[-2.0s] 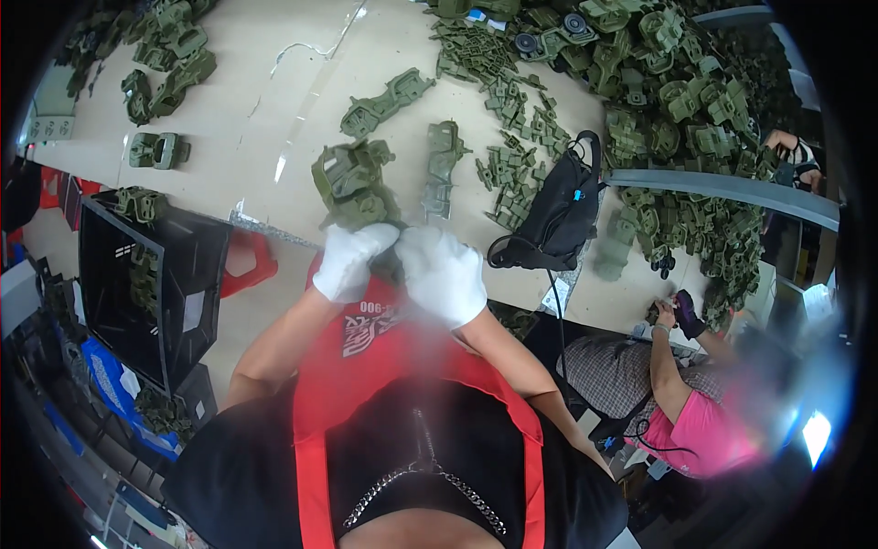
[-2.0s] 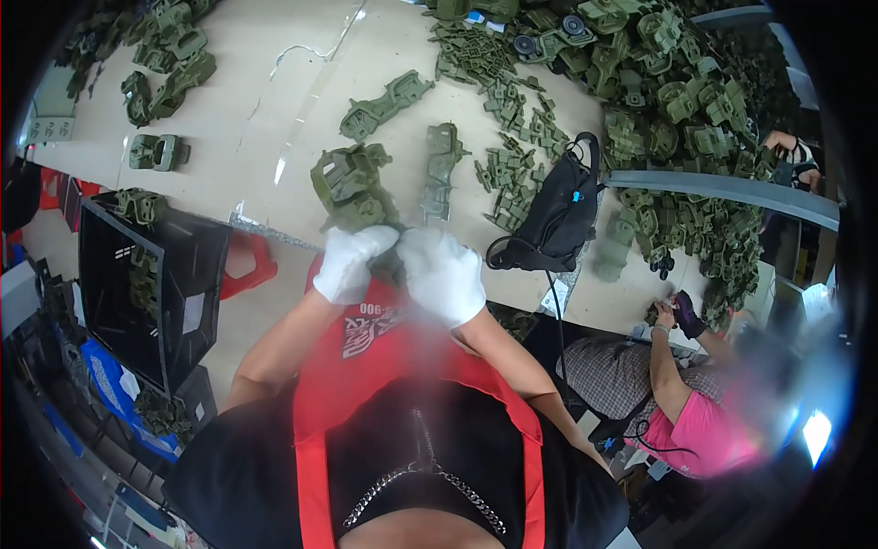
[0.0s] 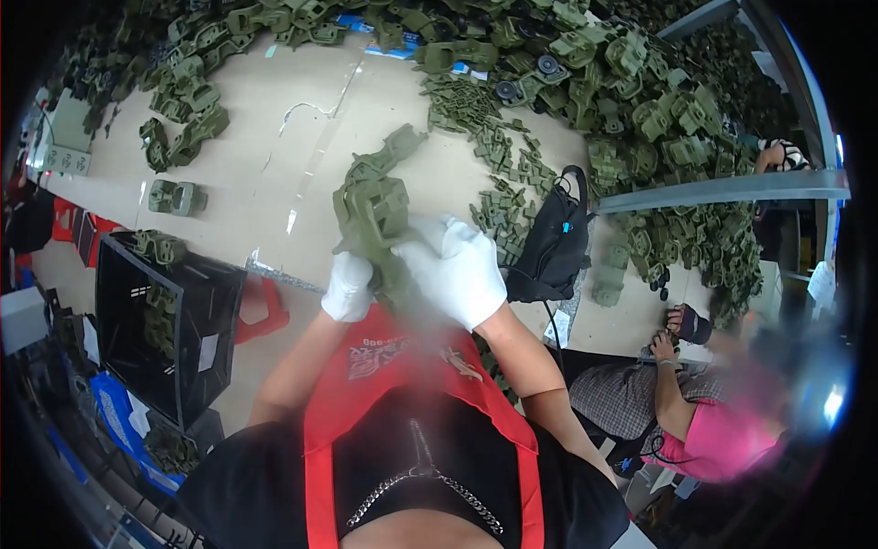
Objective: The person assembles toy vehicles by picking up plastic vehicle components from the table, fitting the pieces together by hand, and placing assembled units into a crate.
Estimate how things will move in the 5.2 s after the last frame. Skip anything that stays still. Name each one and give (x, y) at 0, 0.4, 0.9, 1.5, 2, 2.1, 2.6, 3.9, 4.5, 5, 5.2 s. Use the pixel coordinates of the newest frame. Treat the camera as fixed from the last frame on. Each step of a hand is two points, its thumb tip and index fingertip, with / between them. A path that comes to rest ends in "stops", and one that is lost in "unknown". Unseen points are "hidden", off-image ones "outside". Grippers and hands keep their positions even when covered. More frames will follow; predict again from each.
green toy jeep body: (376, 233) (387, 208) (455, 259) (474, 313) (467, 296) (467, 299) (452, 299) (444, 296) (698, 281) (745, 232) hidden
flat green toy chassis: (392, 254) (401, 232) (455, 266) (477, 313) (469, 293) (469, 297) (454, 308) hidden hidden hidden hidden
left hand: (366, 256)/(384, 222) (397, 219)/(402, 179) (412, 343)/(410, 310) (473, 349)/(461, 301) (467, 330)/(458, 272) (464, 332)/(465, 277) (429, 318)/(420, 263) (438, 315)/(467, 259) (528, 246)/(525, 206) (579, 233)/(595, 204) (559, 227)/(564, 197)
right hand: (410, 244)/(407, 221) (423, 225)/(437, 181) (488, 278)/(496, 238) (476, 337)/(479, 288) (465, 323)/(477, 259) (462, 322)/(477, 258) (511, 300)/(511, 270) (438, 316)/(459, 265) (708, 281)/(710, 280) (765, 239)/(754, 232) (754, 203)/(745, 215)

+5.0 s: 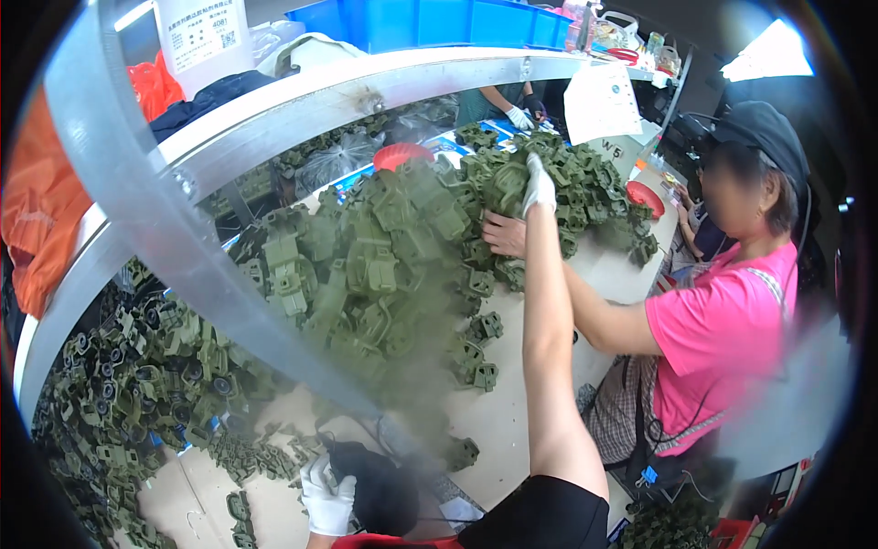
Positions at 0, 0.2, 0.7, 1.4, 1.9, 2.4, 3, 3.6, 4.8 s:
left hand: (349, 484)/(326, 461) (340, 489)/(314, 472) outside outside unknown
right hand: (527, 158)/(516, 167) (485, 151)/(500, 165) (509, 180)/(516, 175) (328, 535)/(320, 533) (220, 526)/(209, 510) (152, 481)/(143, 455) (183, 497)/(168, 475) (111, 449)/(106, 446) outside/(238, 547)

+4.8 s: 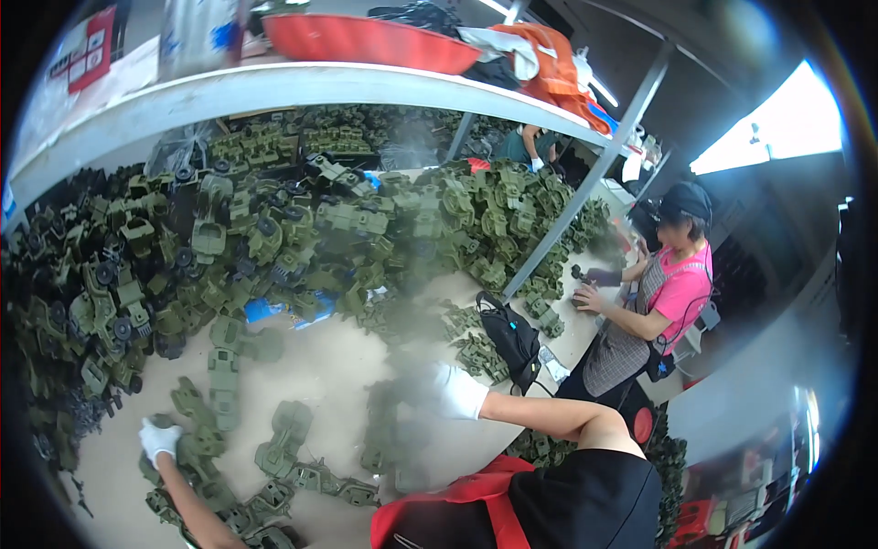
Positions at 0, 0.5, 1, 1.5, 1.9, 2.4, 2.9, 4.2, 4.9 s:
green toy jeep body: (417, 377) (417, 377) (417, 377) (410, 372) (432, 386) (430, 408) (424, 375) stops
flat green toy chassis: hidden hidden (530, 382) (512, 385) (504, 399) stops
green toy jeep body: hidden (307, 392) (401, 416) stops
small green plastic fitting: hidden hidden hidden hidden hidden (478, 374) (498, 403) (468, 388) (494, 376)
left hand: (176, 432)/(150, 419) (326, 414)/(311, 392) (456, 440)/(431, 426) (416, 361)/(381, 357) (434, 386)/(416, 365) (433, 397)/(426, 387) (443, 398)/(422, 394) (489, 421)/(472, 417) (423, 381)/(410, 370)
right hand: (424, 401)/(425, 393) (367, 425)/(379, 410) (472, 428)/(477, 414) (481, 424)/(474, 416) (457, 372)/(455, 365) (479, 363)/(471, 363) (500, 411)/(489, 400) (476, 386)/(471, 377) (501, 382)/(494, 378)

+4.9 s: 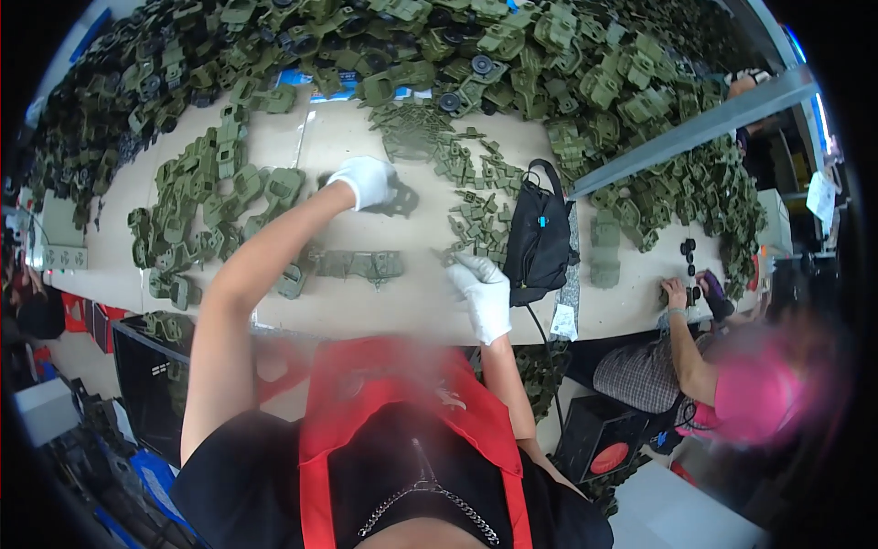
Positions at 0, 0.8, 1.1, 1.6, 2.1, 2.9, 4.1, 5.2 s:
green toy jeep body: (377, 195) (386, 295) (387, 303) (394, 297) (376, 289) (329, 273) (332, 268) (296, 291)
flat green toy chassis: (357, 265) (357, 265) (357, 265) (357, 265) (357, 265) (357, 265) (357, 265) (387, 248)
small green plastic fitting: (453, 255) (426, 260) hidden hidden hidden hidden hidden hidden
left hand: (387, 205)/(388, 187) (396, 294)/(390, 245) (410, 304)/(399, 260) (412, 309)/(399, 266) (376, 312)/(391, 295) (362, 287)/(357, 262) (362, 288)/(364, 270) (297, 281)/(307, 268)
right hand: (454, 268)/(455, 258) (438, 266)/(443, 261) (425, 269)/(432, 267) (425, 271)/(434, 266) (459, 243)/(474, 229) (393, 310)/(398, 289) (385, 307)/(390, 292) (427, 259)/(433, 251)

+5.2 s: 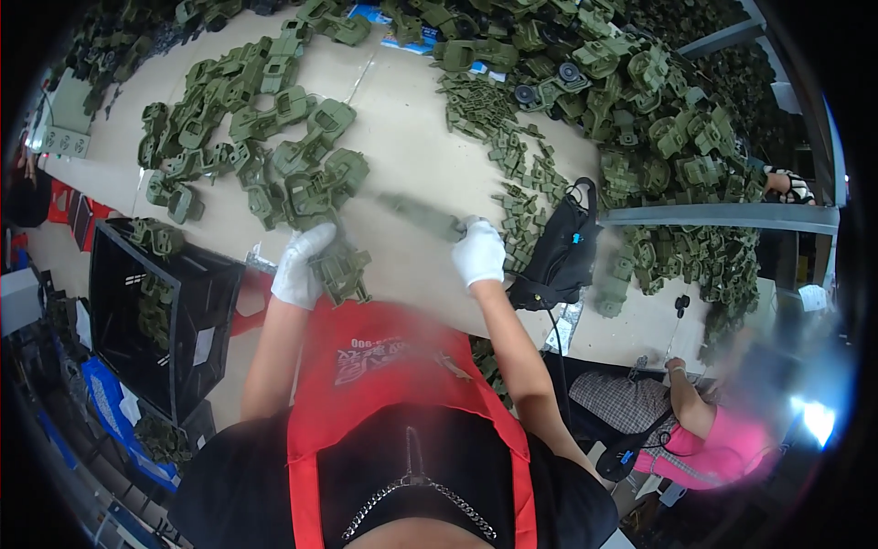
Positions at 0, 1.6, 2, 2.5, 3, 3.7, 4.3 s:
green toy jeep body: (327, 240) (362, 258) (351, 220) (371, 226) (353, 211) (431, 297) (410, 302)
flat green toy chassis: (425, 217) (412, 198) (400, 230) (394, 277) (395, 247) (439, 297) (417, 295)
left hand: (326, 228)/(337, 216) (346, 219)/(358, 205) (294, 231)/(359, 182) (387, 239)/(387, 189) (377, 223)/(387, 177) (424, 341)/(417, 281) (429, 316)/(424, 279)
right hand: (455, 237)/(461, 231) (428, 206)/(437, 208) (433, 212)/(435, 181) (398, 235)/(391, 205) (403, 260)/(429, 208) (439, 327)/(434, 262) (442, 290)/(440, 250)

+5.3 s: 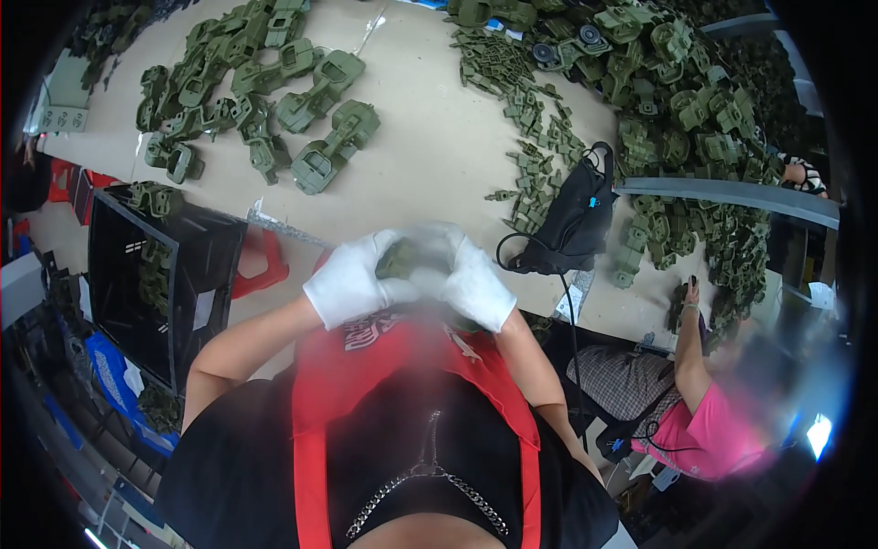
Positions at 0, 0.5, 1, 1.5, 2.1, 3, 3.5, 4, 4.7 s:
green toy jeep body: (409, 258) (448, 235) (721, 280) hidden hidden hidden hidden hidden hidden
green toy jeep body: (335, 145) (335, 145) (335, 145) (343, 141) (379, 152) (401, 182) (410, 205) (415, 209) (398, 212)
small green plastic fitting: hidden hidden hidden hidden hidden (508, 180) (450, 169) hidden hidden
left hand: (416, 294)/(412, 243) (450, 265)/(488, 213) (519, 138)/(518, 90) (317, 130)/(291, 117) (392, 155)/(359, 141) (419, 183)/(415, 141) (426, 206)/(420, 164) (433, 210)/(424, 174) (405, 204)/(417, 184)
right hand: (415, 278)/(423, 229) (438, 269)/(463, 203) (714, 268)/(714, 274) (682, 251)/(663, 251) (402, 194)/(424, 164) (499, 187)/(513, 175) (449, 184)/(467, 173) (454, 170)/(461, 168) (525, 170)/(535, 158)

